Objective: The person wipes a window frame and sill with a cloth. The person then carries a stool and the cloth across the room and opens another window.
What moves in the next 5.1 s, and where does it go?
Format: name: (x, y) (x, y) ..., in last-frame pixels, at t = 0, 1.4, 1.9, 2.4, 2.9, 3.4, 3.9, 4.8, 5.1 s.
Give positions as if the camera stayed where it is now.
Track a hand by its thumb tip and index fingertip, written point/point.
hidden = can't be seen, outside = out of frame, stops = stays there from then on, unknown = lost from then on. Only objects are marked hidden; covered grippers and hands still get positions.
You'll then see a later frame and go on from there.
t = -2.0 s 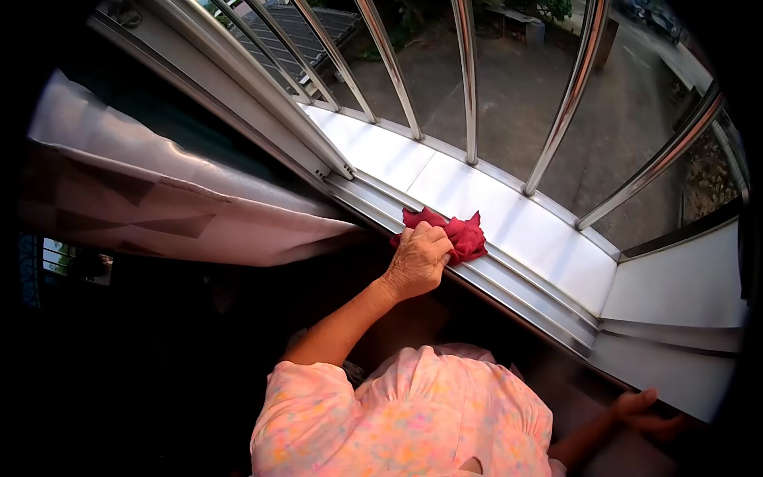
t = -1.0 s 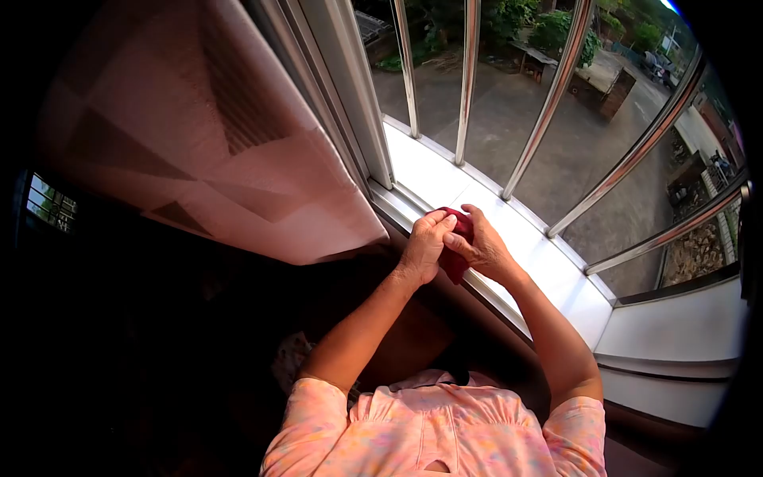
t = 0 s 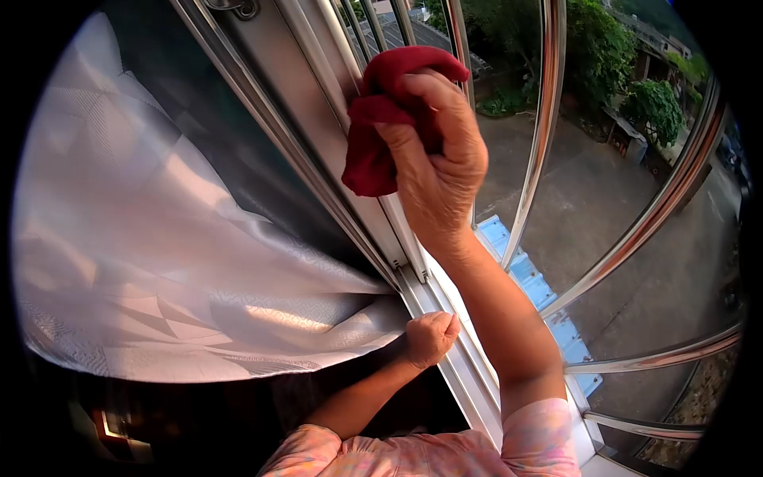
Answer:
dark red cloth: (391, 114) (422, 253) (437, 285) (422, 255) (422, 285) (405, 284) (455, 277) (447, 240) (485, 299)
right hand: (379, 115)/(406, 72) (416, 259)/(427, 240) (433, 280)/(440, 270) (423, 250)/(427, 237) (416, 277)/(422, 267) (405, 277)/(399, 269) (462, 250)/(459, 241) (447, 265)/(429, 249) (476, 331)/(464, 311)

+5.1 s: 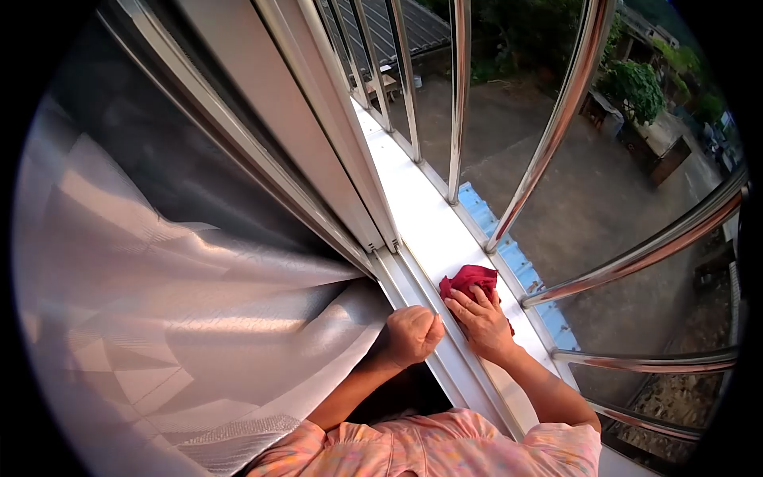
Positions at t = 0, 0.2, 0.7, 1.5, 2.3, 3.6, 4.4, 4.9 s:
dark red cloth: (471, 285) (427, 219) (451, 257) (415, 202) (430, 171) (463, 217) (504, 259) (498, 335)
right hand: (463, 320)/(449, 298) (425, 242)/(409, 227) (446, 290)/(435, 280) (405, 227)/(392, 216) (412, 184)/(415, 169) (447, 232)/(445, 212) (487, 265)/(506, 242) (492, 364)/(485, 339)

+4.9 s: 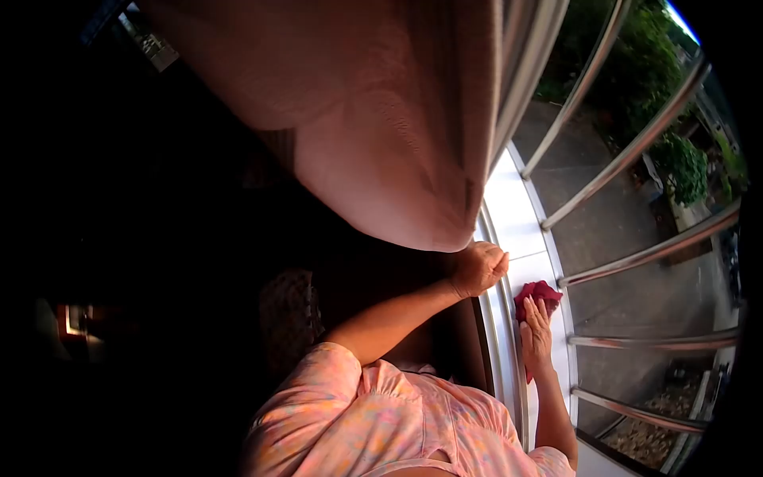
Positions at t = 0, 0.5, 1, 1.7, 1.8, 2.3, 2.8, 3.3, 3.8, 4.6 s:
dark red cloth: (538, 299) (520, 211) (532, 199) (517, 206) (530, 202) (529, 192) (520, 208) (532, 191) (528, 193) (556, 247)
right hand: (524, 325)/(525, 300) (503, 222)/(507, 201) (510, 201)/(525, 187) (497, 218)/(504, 200) (506, 208)/(518, 192) (513, 192)/(523, 182) (500, 220)/(508, 200) (518, 191)/(528, 181) (510, 197)/(515, 184) (536, 247)/(554, 236)

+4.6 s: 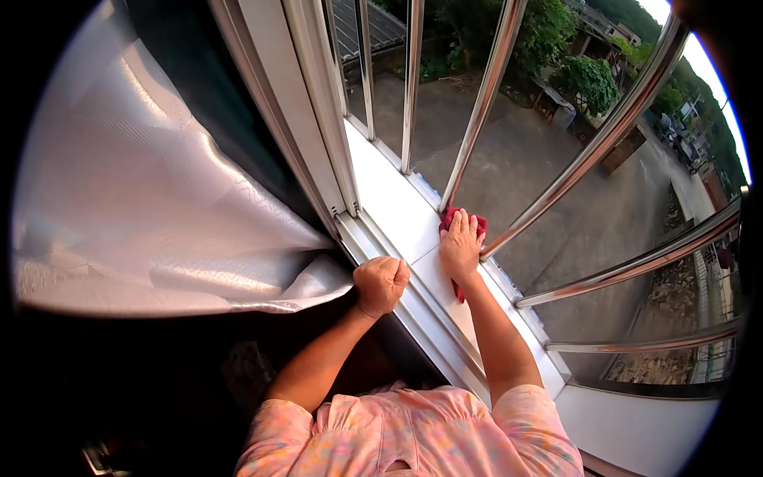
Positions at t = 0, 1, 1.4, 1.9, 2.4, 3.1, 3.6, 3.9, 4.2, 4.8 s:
dark red cloth: (463, 224) (475, 270) (485, 287) (498, 304) (495, 276) (473, 301) (479, 312) (482, 312) (480, 311) (468, 304)
right hand: (441, 233)/(457, 214) (456, 288)/(462, 264) (466, 303)/(475, 282) (481, 315)/(496, 298) (482, 276)/(492, 260) (496, 284)/(483, 277) (504, 296)/(487, 287) (512, 296)/(495, 285) (518, 298)/(500, 282) (525, 296)/(507, 276)

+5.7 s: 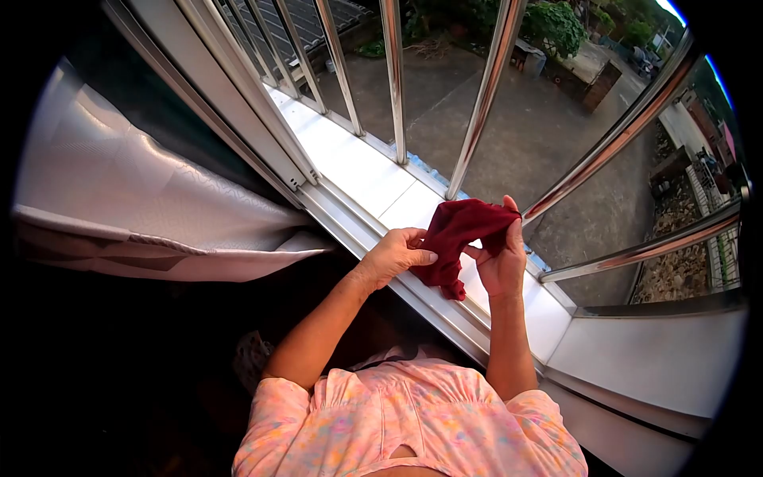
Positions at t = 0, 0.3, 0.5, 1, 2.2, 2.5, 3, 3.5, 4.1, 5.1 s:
dark red cloth: (458, 236) (460, 238) (462, 236) (459, 229) (444, 239) (399, 185) (425, 235) (379, 208) (388, 215) (378, 212)
left hand: (436, 247)/(441, 239) (428, 251)/(431, 237) (429, 258)/(429, 246) (413, 198)/(419, 197) (454, 249)/(444, 227) (395, 179)/(401, 171) (444, 265)/(438, 261) (376, 226)/(374, 223) (397, 236)/(392, 238) (387, 223)/(381, 224)
right hand: (521, 219)/(504, 197) (524, 219)/(508, 196) (527, 219)/(511, 195) (538, 221)/(526, 204) (475, 241)/(480, 231) (503, 224)/(501, 218) (523, 226)/(520, 218) (528, 227)/(524, 219) (522, 226)/(518, 219) (511, 227)/(505, 221)

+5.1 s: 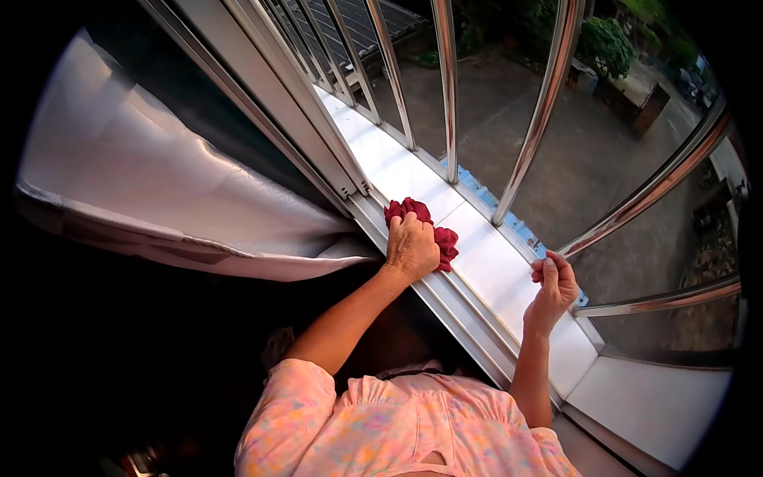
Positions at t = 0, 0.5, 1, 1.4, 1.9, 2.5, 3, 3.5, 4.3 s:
dark red cloth: (424, 229) (462, 275) (457, 274) (453, 269) (467, 262) (475, 264) (465, 273) (471, 272) (492, 272)
left hand: (432, 241)/(426, 241) (463, 281)/(460, 266) (430, 250)/(423, 244) (432, 246)/(427, 245) (421, 225)/(427, 227) (405, 215)/(407, 213) (419, 237)/(419, 229) (453, 267)/(456, 249) (459, 255)/(467, 249)
right hand: (551, 259)/(546, 252) (531, 259)/(527, 252) (481, 273)/(486, 264) (452, 300)/(466, 272) (489, 283)/(487, 269) (537, 292)/(525, 275) (483, 270)/(489, 261) (459, 284)/(466, 263) (496, 282)/(501, 252)

